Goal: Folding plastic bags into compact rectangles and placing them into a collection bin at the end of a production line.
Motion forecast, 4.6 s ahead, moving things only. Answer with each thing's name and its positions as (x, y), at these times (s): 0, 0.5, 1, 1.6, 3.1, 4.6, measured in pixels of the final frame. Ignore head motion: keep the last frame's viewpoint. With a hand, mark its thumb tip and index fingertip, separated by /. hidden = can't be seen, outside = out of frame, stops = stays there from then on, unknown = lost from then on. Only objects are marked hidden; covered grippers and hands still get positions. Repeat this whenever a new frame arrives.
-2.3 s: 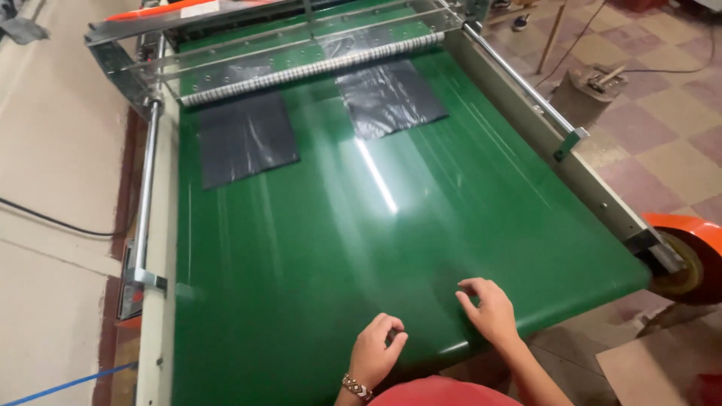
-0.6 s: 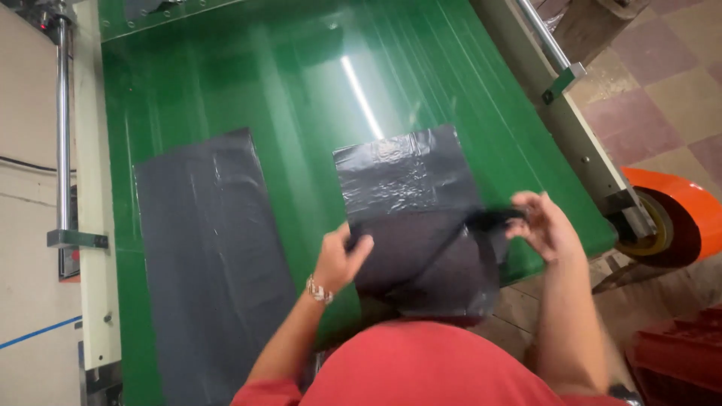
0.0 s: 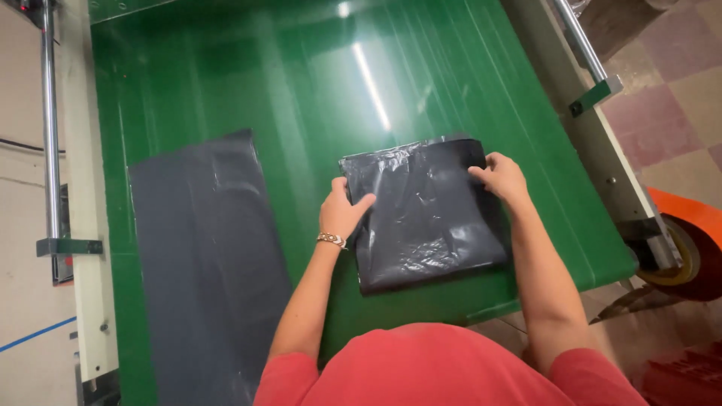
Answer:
black plastic bag: (424, 214) (423, 213) (418, 247) (428, 250) (452, 256) (449, 258)
black plastic bag: (210, 276) (210, 276) (210, 276) (210, 276) (210, 276) (187, 229)
left hand: (371, 196)/(347, 183) (429, 237)/(422, 224) (326, 211)/(368, 213) (409, 249)/(395, 222) (424, 244)/(404, 239) (132, 209)/(122, 204)
right hand: (469, 171)/(483, 164) (445, 162)/(456, 133) (480, 230)/(484, 228) (445, 252)/(441, 226) (475, 277)/(471, 268) (242, 185)/(245, 177)

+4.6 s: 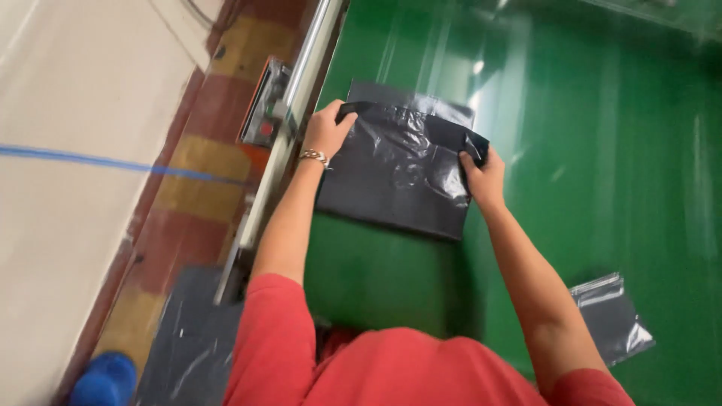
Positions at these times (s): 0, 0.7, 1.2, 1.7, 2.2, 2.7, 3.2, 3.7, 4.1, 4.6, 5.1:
black plastic bag: (400, 164) (403, 160) (391, 176) (393, 184) (400, 212) (412, 222) (435, 229) (604, 322) (593, 313) (634, 348) outside
left hand: (357, 117)/(348, 108) (376, 99)/(364, 85) (321, 110)/(350, 132) (341, 205)/(340, 178) (369, 254)/(362, 250) (395, 203)/(381, 205) (433, 221)/(424, 214) (592, 296)/(575, 284) (597, 294)/(582, 284) (638, 344)/(647, 333) (605, 384)/(611, 378)
right hand: (463, 153)/(470, 148) (449, 127)/(460, 117) (442, 193)/(439, 185) (439, 217)/(434, 211) (377, 260)/(374, 244) (429, 241)/(423, 236) (447, 245)/(444, 239) (624, 340)/(679, 351) (613, 328)/(657, 335) (637, 352)/(706, 336) outside

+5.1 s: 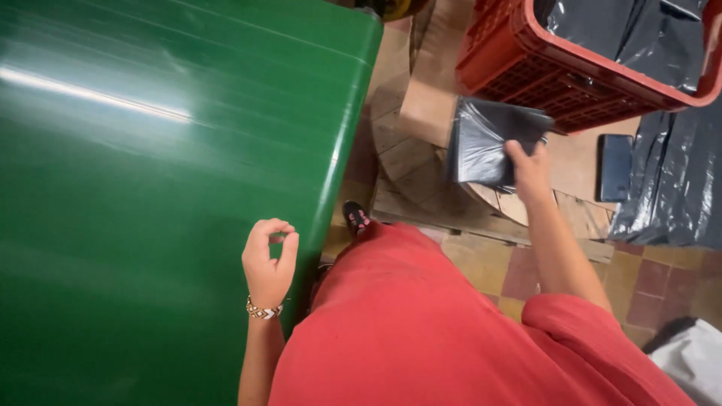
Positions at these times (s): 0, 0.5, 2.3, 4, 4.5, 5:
black plastic bag: (496, 143) (515, 149) hidden hidden hidden hidden
left hand: (293, 230)/(286, 225) (290, 231)/(285, 227) (238, 301)/(234, 299) (216, 349)/(224, 340) unknown
right hand: (506, 138)/(512, 138) (525, 147)/(530, 147) (348, 153)/(348, 136) (264, 252)/(226, 227) (274, 229)/(265, 226) (286, 183)/(273, 174)

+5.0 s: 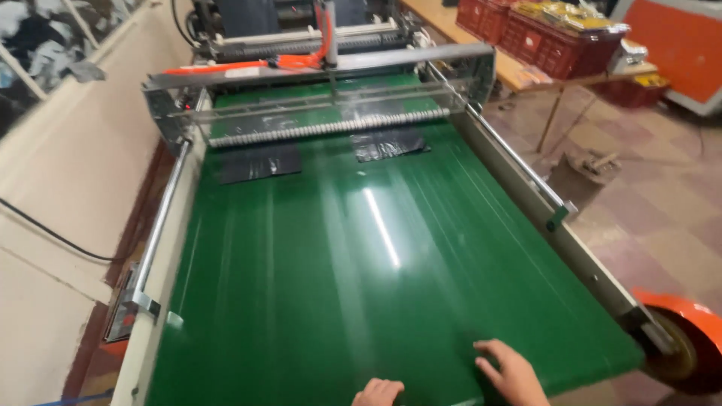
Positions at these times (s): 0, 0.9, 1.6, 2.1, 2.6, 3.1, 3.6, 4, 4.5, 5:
black plastic bag: (381, 122) (439, 250) (449, 264) (440, 301) (430, 302) (428, 296) (431, 308) (434, 320) stops
left hand: outside/(406, 391) outside/(457, 369) (453, 369)/(445, 372) (406, 320)/(401, 323) (376, 257)/(370, 256) (415, 272)/(406, 261) (355, 272)/(391, 279) (373, 304)/(372, 298) (439, 323)/(433, 297) (398, 356)/(393, 326)
right hand: (478, 362)/(477, 348) (516, 320)/(543, 313) (546, 310)/(561, 283) (517, 328)/(513, 313) (458, 261)/(467, 258) (447, 256)/(457, 241) (482, 292)/(479, 285) (490, 346)/(482, 337) (426, 319)/(430, 289) (458, 328)/(472, 297)

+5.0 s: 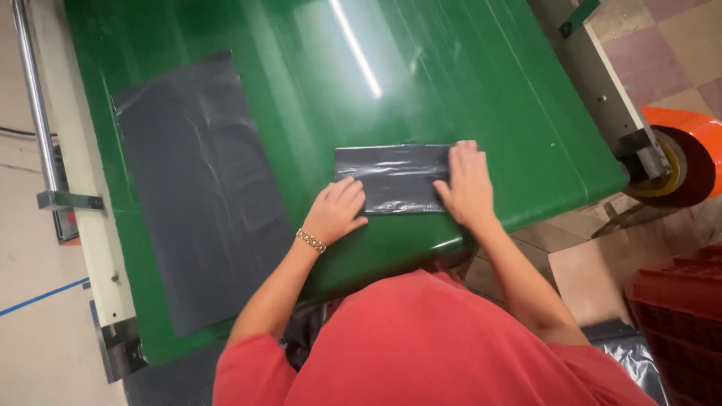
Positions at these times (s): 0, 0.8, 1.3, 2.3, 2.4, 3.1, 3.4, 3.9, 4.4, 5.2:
black plastic bag: (404, 178) (429, 186) stops
black plastic bag: (201, 192) (201, 192) (201, 192) (201, 195) (198, 195) (237, 247) (246, 222) (252, 224) (239, 223) (235, 260)
left hand: (371, 221)/(364, 191) (404, 181)/(389, 184) (372, 243)/(353, 222) (285, 292)/(258, 271) (248, 302)/(224, 287) (157, 291)/(155, 288) (145, 209)/(142, 208) (153, 201)/(151, 203) (160, 222)/(198, 214) (185, 294)/(158, 281)
right hand: (436, 182)/(453, 147) (445, 200)/(441, 199) (425, 222)/(425, 210) (282, 262)/(260, 270) (270, 265)/(255, 275) (312, 237)/(309, 234) (261, 167)/(260, 162) (253, 164)/(246, 132) (233, 165)/(226, 154) (272, 268)/(270, 268)

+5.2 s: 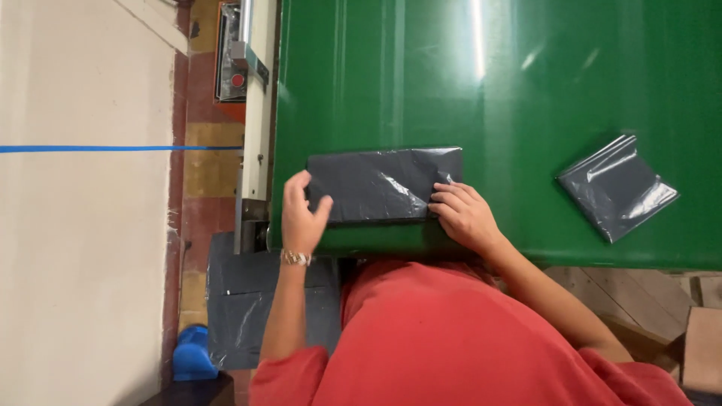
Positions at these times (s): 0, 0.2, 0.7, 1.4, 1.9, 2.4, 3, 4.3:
black plastic bag: (384, 185) (386, 185) (439, 197) (451, 175) (496, 195) (625, 188) (617, 179) outside
left hand: (329, 199)/(309, 176) (343, 224)/(337, 211) (431, 241)/(422, 235) (424, 158)/(407, 165) (492, 196)/(481, 183) (616, 159)/(596, 154) (615, 171)/(597, 139) (682, 289)/(691, 281)
right hand: (435, 208)/(432, 207) (437, 209)/(432, 208) (414, 250)/(407, 242) (467, 184)/(462, 185) (501, 220)/(519, 194) (631, 215)/(687, 202) (581, 207)/(625, 176) outside

